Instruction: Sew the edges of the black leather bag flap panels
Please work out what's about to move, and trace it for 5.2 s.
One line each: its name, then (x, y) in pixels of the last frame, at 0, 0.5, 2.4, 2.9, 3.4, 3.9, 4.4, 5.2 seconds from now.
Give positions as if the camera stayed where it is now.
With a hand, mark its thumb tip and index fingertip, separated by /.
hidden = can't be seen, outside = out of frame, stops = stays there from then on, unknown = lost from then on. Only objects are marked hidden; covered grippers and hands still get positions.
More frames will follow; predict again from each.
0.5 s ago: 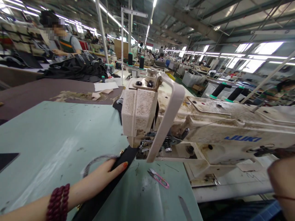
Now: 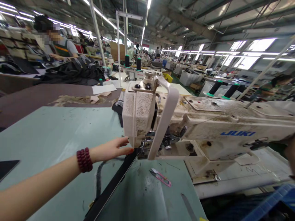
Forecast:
black leather flap panel with wrapped handle: (113, 183) (132, 179) (126, 187) (120, 180) (77, 216) outside outside (92, 163)
black leather flap panel with wrapped handle: (6, 168) (6, 168) (6, 168) (6, 168) (6, 168) (6, 168) (6, 168) outside
left hand: (133, 149)/(138, 149) (138, 154)/(136, 161) (131, 152)/(135, 145) (126, 151)/(128, 145) (93, 174)/(93, 163) (109, 208)/(93, 176) outside/(9, 197) outside/(44, 211)

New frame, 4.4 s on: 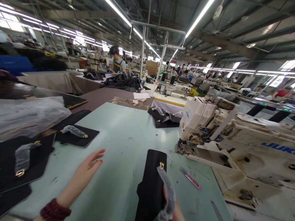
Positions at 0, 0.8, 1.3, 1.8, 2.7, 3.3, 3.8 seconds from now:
black leather flap panel with wrapped handle: (153, 187) (149, 144) (154, 134) stops
black leather flap panel with wrapped handle: (77, 135) (105, 175) (129, 196) (153, 157) (165, 144) stops
left hand: (101, 157)/(104, 149) (106, 170)/(114, 166) (122, 190)/(137, 193) unknown
right hand: (162, 187)/(156, 182) (155, 144)/(154, 143) (155, 181)/(148, 188) (170, 164)/(163, 161) (179, 152)/(173, 163) (182, 152)/(174, 162) (181, 152)/(173, 159)

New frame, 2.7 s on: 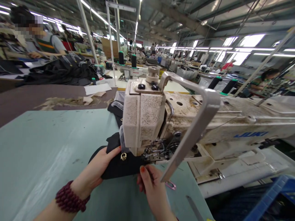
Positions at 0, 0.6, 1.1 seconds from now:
left hand: (126, 150)/(126, 148) (125, 164)/(123, 166) (127, 163)/(121, 171)

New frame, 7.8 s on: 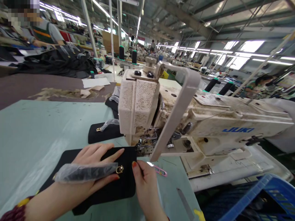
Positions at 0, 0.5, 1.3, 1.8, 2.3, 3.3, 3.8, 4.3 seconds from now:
black leather flap panel with wrapped handle: (92, 178) (92, 178) (88, 176) (93, 167) (94, 163) (93, 164) (97, 157) (108, 152)
left hand: (115, 172)/(123, 153) (120, 169)/(124, 149) (121, 169)/(124, 152) (122, 163)/(123, 145) (123, 159)/(122, 146) (123, 159)/(125, 146) unknown
right hand: (135, 161)/(131, 173) (136, 158)/(133, 168) (135, 167)/(130, 180) (135, 166)/(129, 178) (135, 167)/(128, 182) (134, 168)/(129, 186) (135, 158)/(132, 174) (135, 152)/(133, 167)

